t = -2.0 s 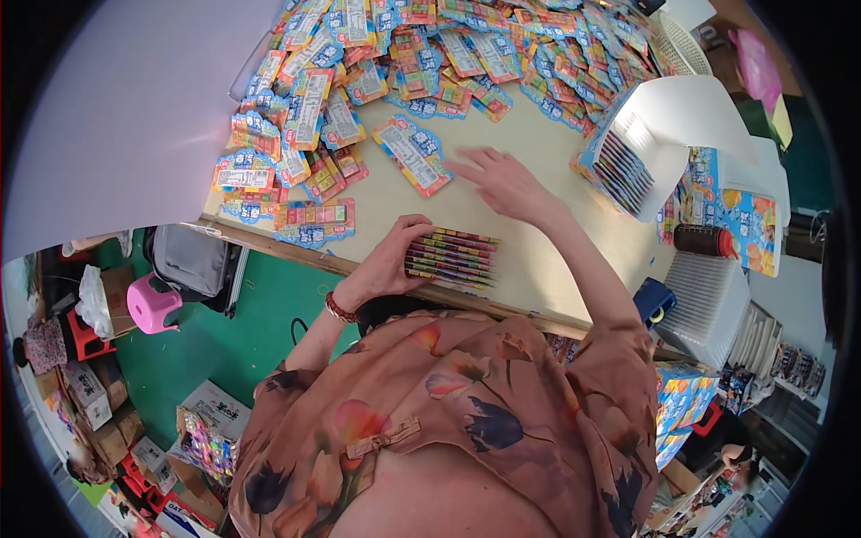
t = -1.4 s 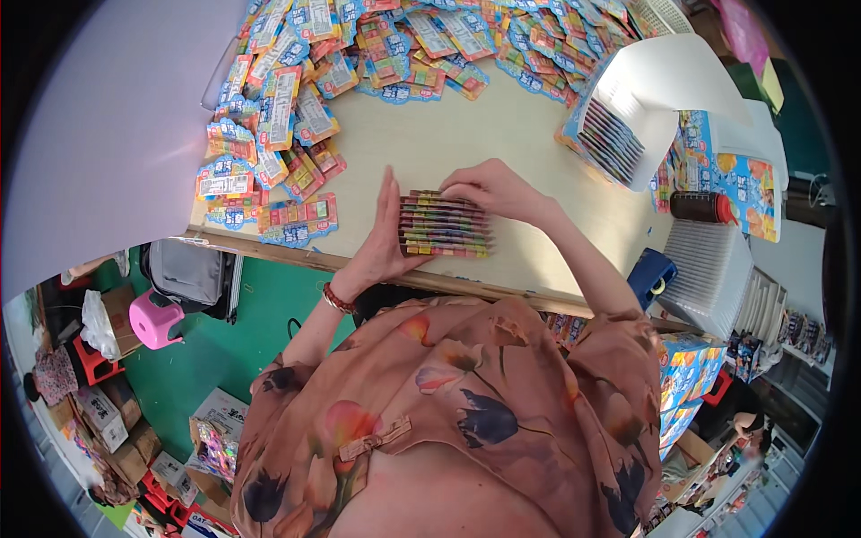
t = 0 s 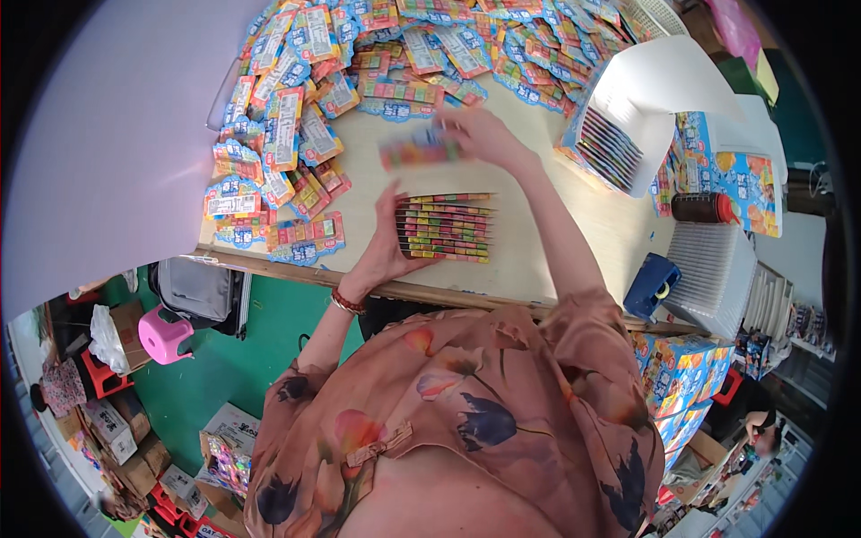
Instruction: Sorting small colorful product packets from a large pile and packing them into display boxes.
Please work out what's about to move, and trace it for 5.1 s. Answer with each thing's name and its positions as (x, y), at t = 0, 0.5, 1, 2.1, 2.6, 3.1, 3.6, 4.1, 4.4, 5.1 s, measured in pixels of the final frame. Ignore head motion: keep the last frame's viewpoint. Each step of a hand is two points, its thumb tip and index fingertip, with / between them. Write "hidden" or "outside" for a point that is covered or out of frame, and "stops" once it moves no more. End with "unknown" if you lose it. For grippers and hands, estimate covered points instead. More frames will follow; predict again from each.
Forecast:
stack of colorful candy packets: (445, 227) (461, 225) (467, 222) (469, 223) (469, 223) (464, 222) (530, 209) (632, 114) (623, 108) (625, 110)
left hand: (439, 259)/(406, 185) (447, 258)/(417, 181) (447, 254)/(424, 168) (449, 258)/(428, 170) (444, 255)/(430, 170) (439, 256)/(431, 177) (488, 215)/(528, 164) (608, 118)/(639, 81) (588, 111)/(634, 79) (601, 105)/(616, 77)
right hand: (441, 134)/(442, 126) (519, 235)/(513, 189) (529, 224)/(518, 194) (512, 222)/(522, 196) (515, 222)/(524, 197) (487, 272)/(504, 191) (544, 248)/(577, 198) (626, 143)/(664, 112) (618, 136)/(652, 115) (656, 134)/(674, 131)

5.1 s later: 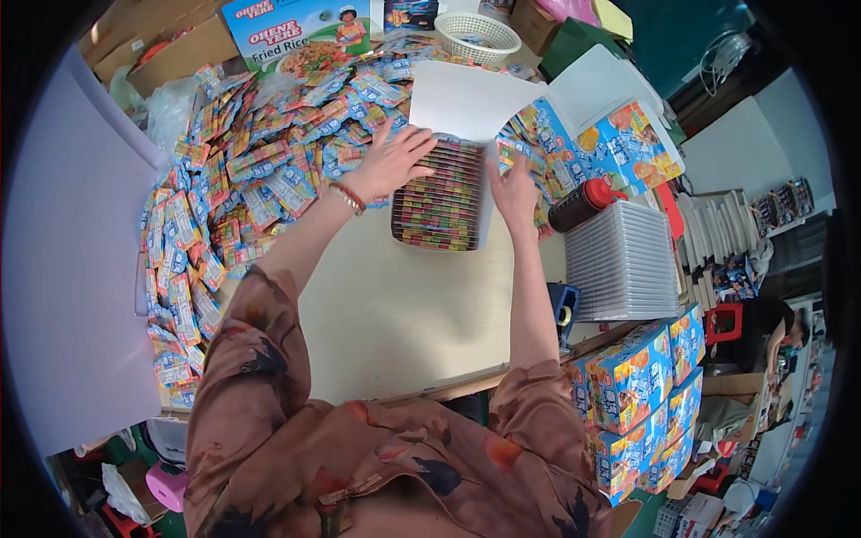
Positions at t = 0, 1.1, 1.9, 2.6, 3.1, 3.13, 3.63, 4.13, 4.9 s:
blue display box with candy packets: (443, 194) (363, 314) (383, 315) (382, 309) (366, 304) (368, 303) (378, 301) (405, 283) (405, 282)
left hand: (422, 174)/(425, 137) (318, 296)/(320, 268) (329, 324)/(338, 288) (322, 340)/(328, 311) (390, 375)/(392, 341) (387, 372)/(391, 339) (378, 375)/(383, 350) (395, 305)/(400, 276) (359, 250)/(369, 229)
right hand: (490, 166)/(510, 150) (388, 248)/(376, 221) (386, 255)/(390, 246) (392, 227)/(393, 219) (421, 328)/(428, 324) (420, 326)/(427, 322) (387, 347)/(443, 312) (454, 231)/(451, 234) (456, 267)/(447, 248)

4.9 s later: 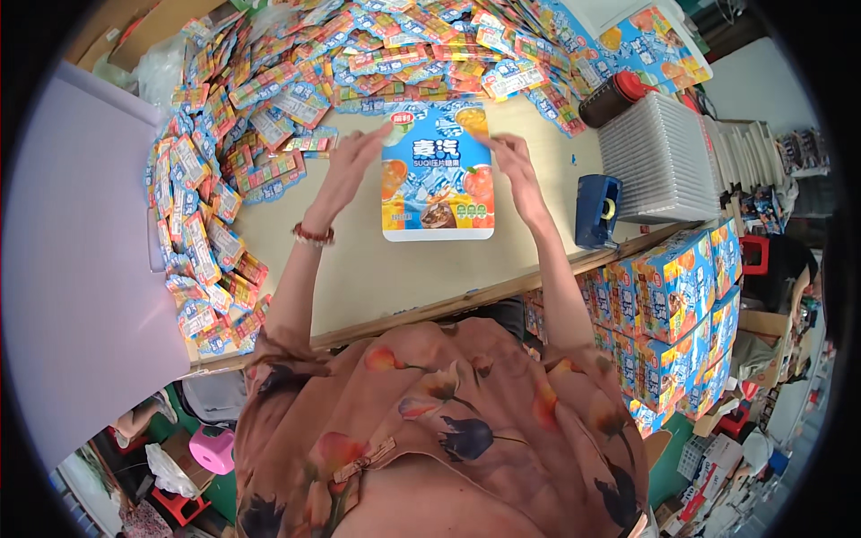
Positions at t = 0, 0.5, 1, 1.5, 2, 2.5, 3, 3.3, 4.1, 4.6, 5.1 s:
piece of clear tape: hidden hidden hidden hidden hidden hidden (616, 243) (604, 254) (468, 228) (465, 234) hidden
left hand: (383, 147)/(391, 125) (401, 234)/(398, 172) (398, 232)/(396, 214) (429, 244)/(457, 212) (425, 234)/(453, 217) (424, 229)/(449, 215) (427, 228)/(450, 216) (430, 229)/(453, 215) (452, 232)/(469, 214) (464, 232)/(466, 217) (456, 231)/(468, 217)
right hand: (490, 155)/(479, 137) (481, 227)/(486, 163) (485, 225)/(478, 199) (483, 231)/(474, 209) (470, 233)/(468, 215) (622, 237)/(620, 242) (626, 240)/(623, 243) (604, 254)/(601, 259) (470, 231)/(465, 235) (473, 239)/(464, 235) (525, 234)/(527, 224)

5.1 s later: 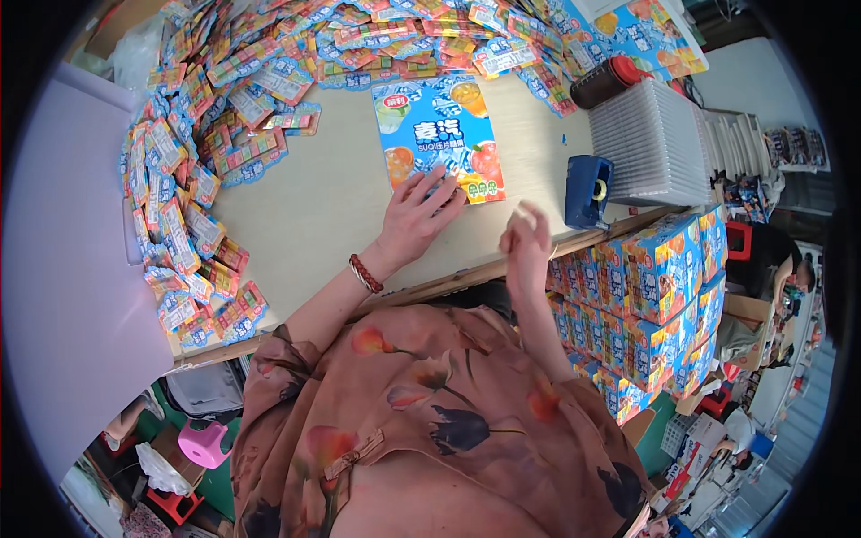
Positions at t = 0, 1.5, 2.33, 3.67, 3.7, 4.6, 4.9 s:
blue display box with candy packets: (439, 143) (669, 424) hidden hidden hidden hidden hidden
left hand: (446, 210)/(459, 196) (391, 223)/(401, 188) (391, 247)/(403, 222) (359, 291)/(340, 259) (359, 292)/(340, 260) unknown
right hand: (516, 214)/(517, 204) (658, 458)/(670, 457) (678, 424)/(677, 426) (658, 29)/(669, 12) (646, 27)/(651, 8) (606, 44)/(601, 37) (606, 39)/(606, 37)

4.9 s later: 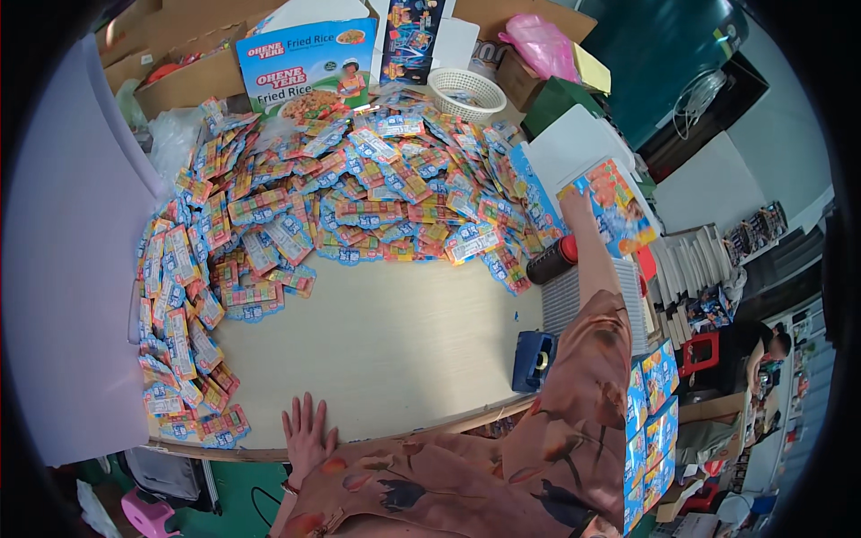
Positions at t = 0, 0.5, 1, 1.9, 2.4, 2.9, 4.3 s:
empty blue display box with white interior: (604, 204) (455, 252) (363, 330) (385, 325) (373, 339) (370, 337) (361, 318)
left hand: (333, 431)/(321, 403) (334, 376)/(296, 331) (373, 341)/(337, 316) (317, 349)/(309, 308) (382, 353)/(357, 329) (361, 363)/(354, 359) (392, 380)/(381, 321)
right hand: (567, 206)/(567, 204) (483, 241)/(476, 239) (382, 355)/(370, 341) (446, 316)/(442, 315) (410, 319)/(399, 300) (386, 316)/(381, 312) (621, 351)/(620, 346)

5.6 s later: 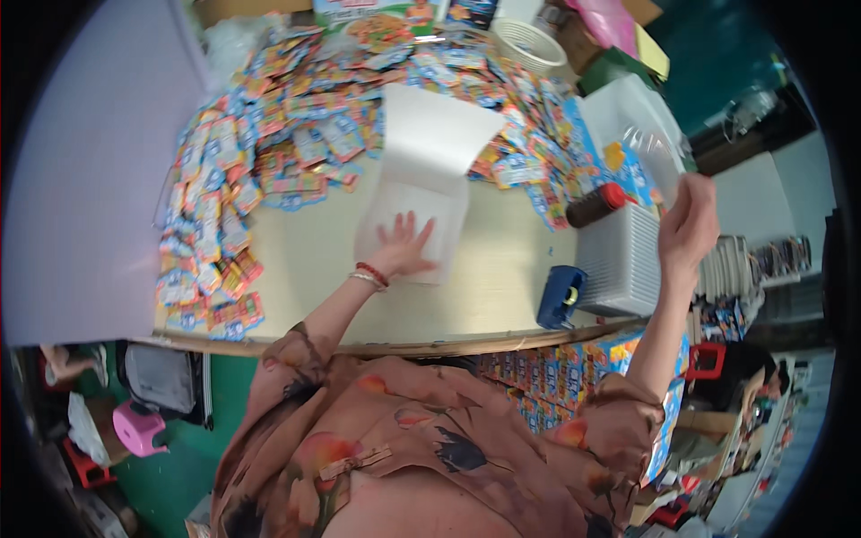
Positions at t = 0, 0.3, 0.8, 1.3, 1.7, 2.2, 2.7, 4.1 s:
empty blue display box with white interior: (412, 222) (422, 220) (438, 218) (490, 230) (470, 231) stops
clear plastic tray insert: (646, 148) (426, 175) (440, 225) hidden hidden hidden hidden hidden
blue-edged candy packet: (235, 316) (235, 316) (235, 316) (235, 316) (235, 316) (234, 318) (254, 302) (284, 290)
bunch of loose candy packets: (182, 284) (182, 284) (182, 284) (182, 284) (180, 289) (193, 286) (224, 268) (242, 270)
blue-edged candy packet: hidden hidden (178, 253) (178, 253) (178, 253) (178, 253) (199, 237) (198, 225)
left hand: (436, 265)/(426, 215) (347, 179)/(382, 166) (395, 255)/(375, 221) (425, 272)/(419, 231) (198, 309)/(177, 299) (200, 308)/(175, 267) (227, 294)/(198, 248) (233, 287)/(208, 267)
right hand: (678, 188)/(677, 175) (469, 152)/(464, 139) (429, 188)/(424, 175) (499, 219)/(495, 197) (306, 280)/(301, 273) (264, 328)/(242, 302) (292, 289)/(280, 274) (218, 225)/(210, 200)

